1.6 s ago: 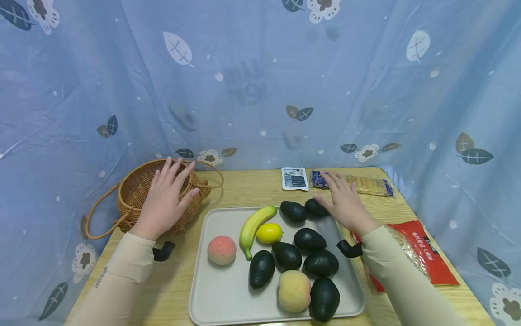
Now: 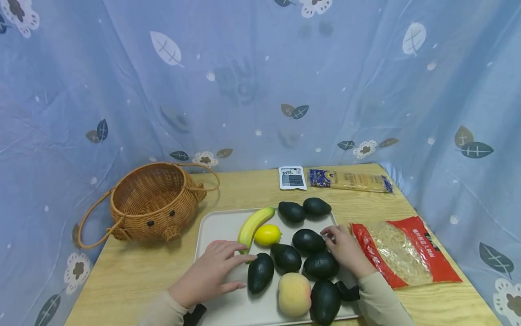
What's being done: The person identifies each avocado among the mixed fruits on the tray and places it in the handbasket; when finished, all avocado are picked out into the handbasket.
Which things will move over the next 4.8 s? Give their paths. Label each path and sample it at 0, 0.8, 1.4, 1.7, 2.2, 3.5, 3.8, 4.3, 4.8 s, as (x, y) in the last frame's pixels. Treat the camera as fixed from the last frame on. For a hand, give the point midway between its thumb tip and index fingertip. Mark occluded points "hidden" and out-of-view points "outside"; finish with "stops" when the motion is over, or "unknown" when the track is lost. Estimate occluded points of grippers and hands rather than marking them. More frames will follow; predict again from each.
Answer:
dark green avocado: (260, 273) (260, 271) (257, 275) (236, 254) (145, 190) (153, 193) (157, 194) (168, 200) hidden
left hand: (251, 274) (266, 289) (263, 291) (240, 268) (154, 194) (161, 193) (164, 195) (166, 188) (236, 206)
right hand: (326, 240) (335, 242) (339, 245) (345, 253) (349, 263) (331, 212) (331, 216) stops

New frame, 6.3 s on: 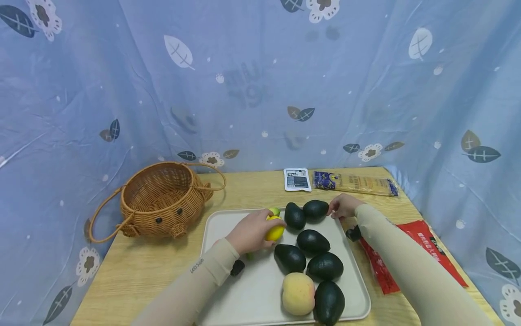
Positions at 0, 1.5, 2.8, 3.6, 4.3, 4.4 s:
dark green avocado: (290, 258) (288, 246) (166, 188) hidden hidden hidden
left hand: (282, 237) (299, 252) (171, 187) (224, 180) (307, 211) (309, 214)

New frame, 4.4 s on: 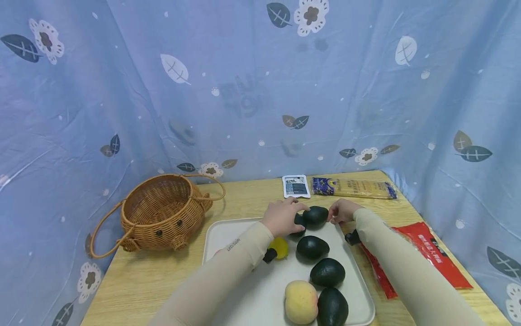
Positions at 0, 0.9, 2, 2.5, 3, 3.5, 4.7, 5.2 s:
dark green avocado: (297, 225) (298, 225) (247, 199) (176, 192) (166, 200) hidden (165, 214) (165, 214)
left hand: (308, 220) (306, 230) (257, 199) (184, 189) (171, 199) (184, 190) (343, 297) (349, 309)

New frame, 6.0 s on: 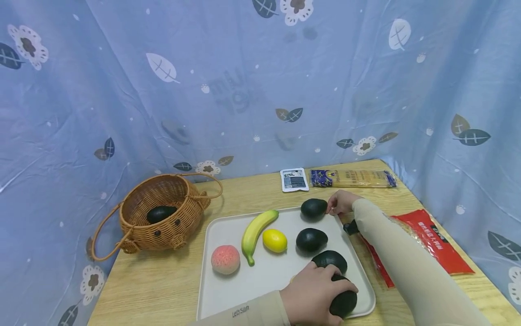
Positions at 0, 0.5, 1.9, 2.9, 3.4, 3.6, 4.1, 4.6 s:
dark green avocado: (342, 298) (305, 255) (161, 199) (159, 211) stops
left hand: (354, 310) (315, 259) (164, 196) (265, 206) (326, 244) (337, 261) (341, 273) (343, 272)

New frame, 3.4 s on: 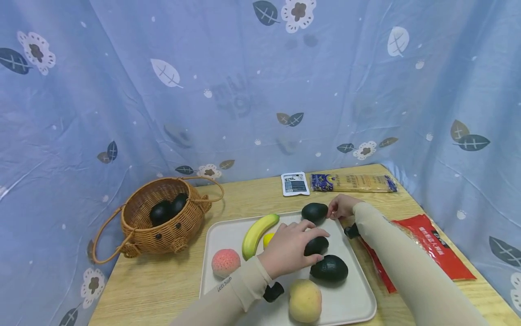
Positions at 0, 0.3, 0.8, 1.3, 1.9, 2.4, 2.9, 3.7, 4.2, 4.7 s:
dark green avocado: (329, 269) (329, 269) (332, 272) (333, 271) (302, 234) (224, 201) (172, 195) (168, 206) (160, 212) (160, 212)
left hand: (327, 249) (337, 266) (342, 278) (343, 277) (312, 234) (233, 197) (174, 186) (177, 198) (231, 205) (283, 221)

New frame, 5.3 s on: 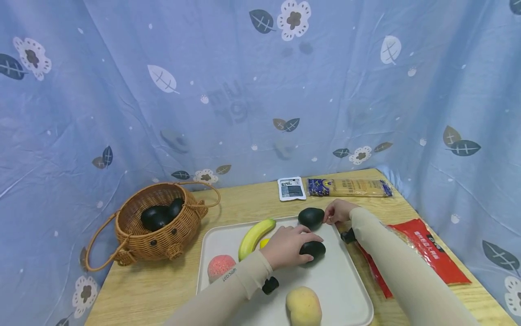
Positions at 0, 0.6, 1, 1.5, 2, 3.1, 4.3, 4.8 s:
dark green avocado: (311, 251) (314, 256) (308, 239) (264, 206) (203, 189) (157, 212) hidden hidden
left hand: (320, 252) (326, 263) (319, 244) (274, 204) (212, 184) (161, 201) (304, 206) (322, 225)

